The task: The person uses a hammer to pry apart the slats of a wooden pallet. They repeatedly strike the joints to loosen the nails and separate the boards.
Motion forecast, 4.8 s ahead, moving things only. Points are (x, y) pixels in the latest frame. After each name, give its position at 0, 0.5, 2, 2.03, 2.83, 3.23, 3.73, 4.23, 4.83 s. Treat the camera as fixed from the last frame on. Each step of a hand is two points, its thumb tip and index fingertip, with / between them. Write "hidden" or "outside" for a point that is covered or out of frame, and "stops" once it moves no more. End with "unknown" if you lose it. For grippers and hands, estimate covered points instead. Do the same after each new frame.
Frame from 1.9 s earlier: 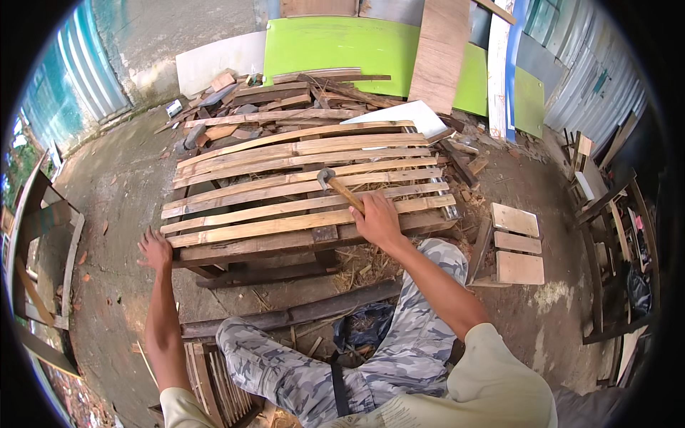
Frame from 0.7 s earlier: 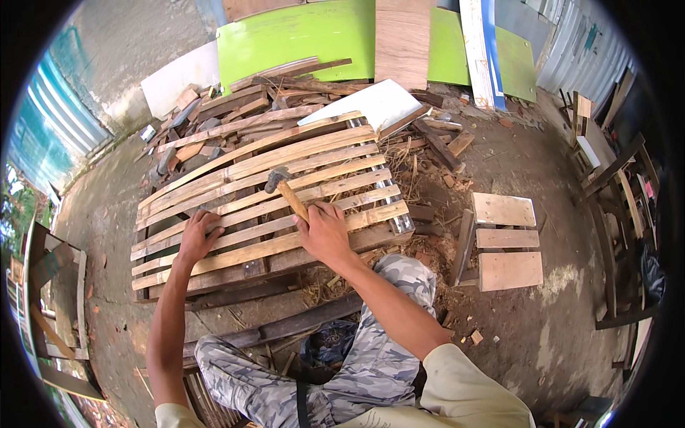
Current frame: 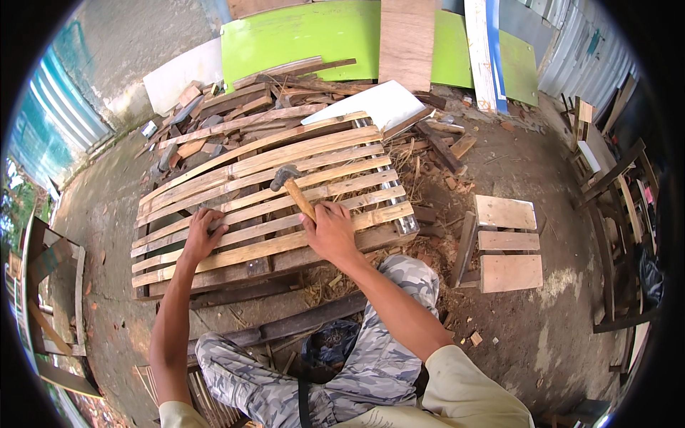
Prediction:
claw hammer with wooden handle: (295, 193) (296, 193) (304, 193) (304, 193) (303, 194) (303, 194) (299, 195) (300, 196) (379, 155)
left hand: (225, 228)/(222, 216) (225, 228)/(222, 217) (336, 345)/(334, 342) (333, 343)/(331, 340) (330, 340)/(329, 341) (335, 340)/(329, 342) (336, 334)/(336, 336) (333, 333)/(334, 337) (311, 214)/(307, 212)
right hand: (303, 218)/(315, 216) (303, 218)/(315, 216) (312, 220)/(325, 206) (311, 220)/(324, 206) (308, 218)/(324, 208) (308, 219)/(322, 205) (307, 219)/(323, 209) (308, 219)/(321, 205) (361, 189)/(375, 192)

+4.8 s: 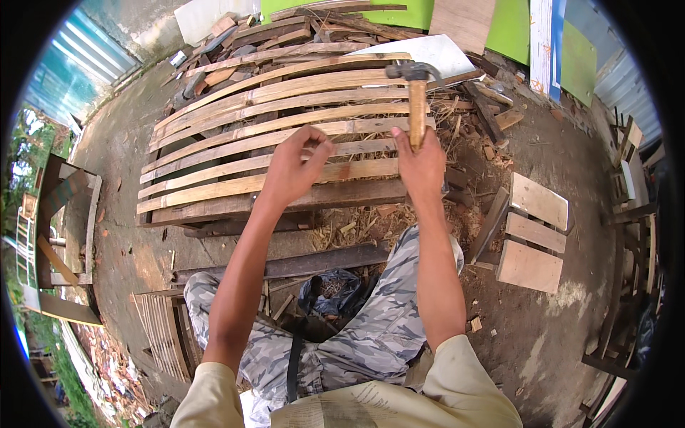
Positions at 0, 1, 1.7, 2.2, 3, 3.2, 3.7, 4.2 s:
claw hammer with wooden handle: (417, 100) (455, 136) (455, 137) (443, 84) (446, 90) (447, 90) (441, 88) (468, 105)
left hand: (329, 150)/(326, 148) (394, 110)/(390, 106) (394, 110)/(393, 105) (394, 111)/(395, 109) (416, 105)/(415, 103) stops
right hand: (391, 133)/(407, 140) (431, 154)/(437, 158) (432, 155)/(438, 158) (420, 108)/(433, 113) (424, 114)/(432, 116) (426, 113)/(434, 115) (425, 109)/(436, 113) (454, 126)/(464, 134)

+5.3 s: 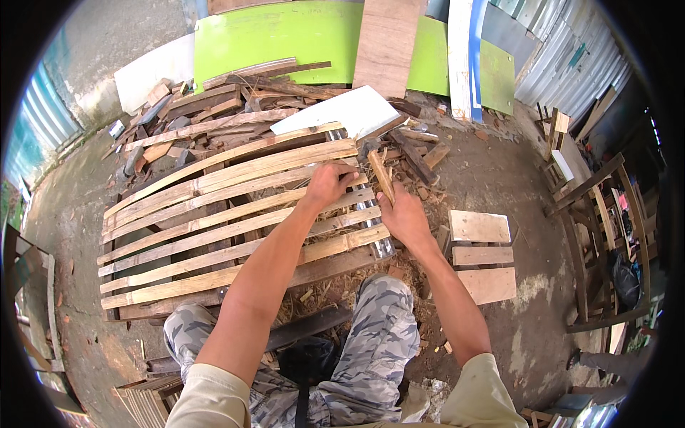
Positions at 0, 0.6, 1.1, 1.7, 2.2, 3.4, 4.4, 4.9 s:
claw hammer with wooden handle: (380, 172) (380, 168) (378, 179) (395, 198) (392, 185) (397, 205) (391, 206) (391, 206)
left hand: (357, 175)/(355, 171) (357, 176)/(356, 172) (358, 177)/(356, 174) (339, 171)/(338, 157) (330, 173)/(326, 158) (328, 193)/(325, 186) (359, 175)/(355, 172) (357, 177)/(353, 177)
right hand: (382, 196)/(393, 195) (382, 196)/(392, 198) (380, 202)/(391, 205) (391, 221)/(399, 225) (388, 207)/(396, 212) (380, 230)/(396, 229) stops

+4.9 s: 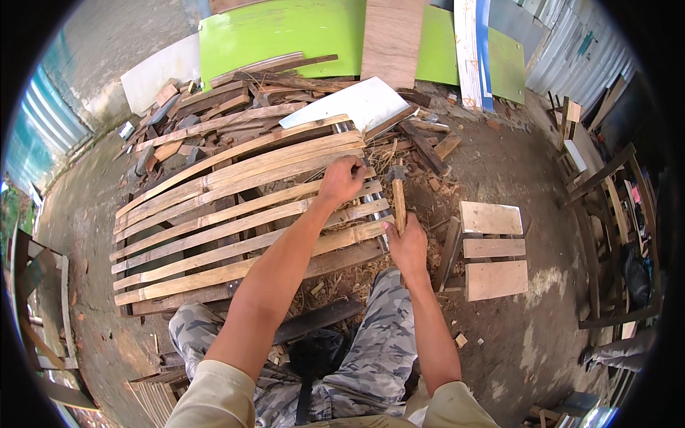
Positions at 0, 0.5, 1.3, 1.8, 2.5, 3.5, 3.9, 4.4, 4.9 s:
claw hammer with wooden handle: (398, 198) (397, 200) (398, 175) (391, 163) (384, 174) (389, 145) (394, 141) (381, 170) (383, 166)
left hand: (364, 169)/(359, 169) (366, 171)/(362, 169) (366, 172)/(365, 168) (366, 172)/(364, 168) (367, 174)/(365, 169) (340, 165)/(335, 148) stops
right hand: (386, 223)/(402, 225) (387, 225)/(402, 227) (389, 201)/(403, 204) (387, 188)/(398, 193) (386, 192)/(397, 198) (387, 177)/(397, 180) (385, 177)/(399, 179) (387, 192)/(399, 194) (387, 187)/(399, 195)

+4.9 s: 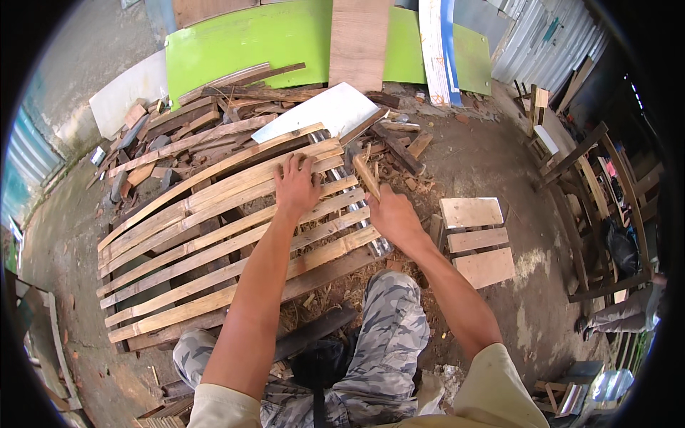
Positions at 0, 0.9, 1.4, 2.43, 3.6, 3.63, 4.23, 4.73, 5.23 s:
claw hammer with wooden handle: (366, 174) (383, 169) (367, 167) (391, 148) (367, 183) (370, 184) (363, 207) (356, 201) (357, 199)
left hand: (317, 178)/(313, 160) (324, 174)/(317, 157) (319, 177)/(313, 159) (316, 177)/(310, 159) (314, 175)/(310, 155) (313, 173)/(309, 154) (254, 234)/(247, 225) (228, 253)/(224, 243) (230, 253)/(226, 241)
right hand: (372, 195)/(384, 202) (386, 191)/(396, 200) (374, 190)/(385, 196) (380, 179)/(392, 190) (369, 204)/(382, 211) (369, 206)/(383, 214) (357, 231)/(368, 217) (352, 223)/(361, 214) (352, 223)/(363, 210)

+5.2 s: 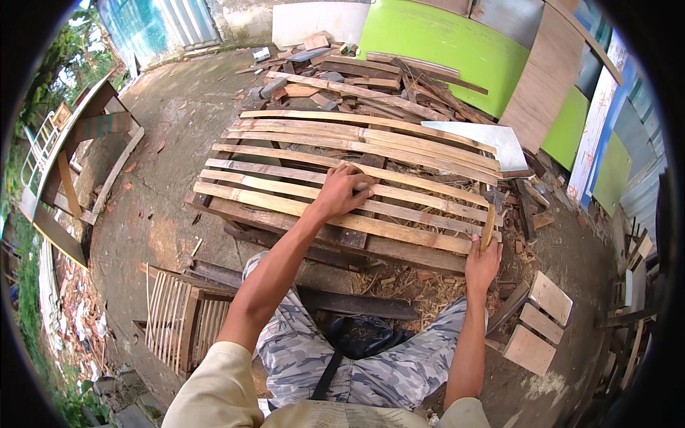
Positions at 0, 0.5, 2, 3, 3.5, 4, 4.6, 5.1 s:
claw hammer with wooden handle: (490, 221) (488, 221) (464, 234) (516, 252) stops
left hand: (370, 194)/(371, 183) (369, 192)/(370, 180) (368, 322)/(366, 322) (485, 207)/(482, 203) (479, 214)/(481, 208) (471, 216)/(474, 209) (476, 218)/(476, 211) (492, 211)/(490, 205)
right hand: (476, 237)/(488, 234) (474, 235)/(488, 231) (463, 251)/(474, 239) (495, 252)/(491, 256) stops

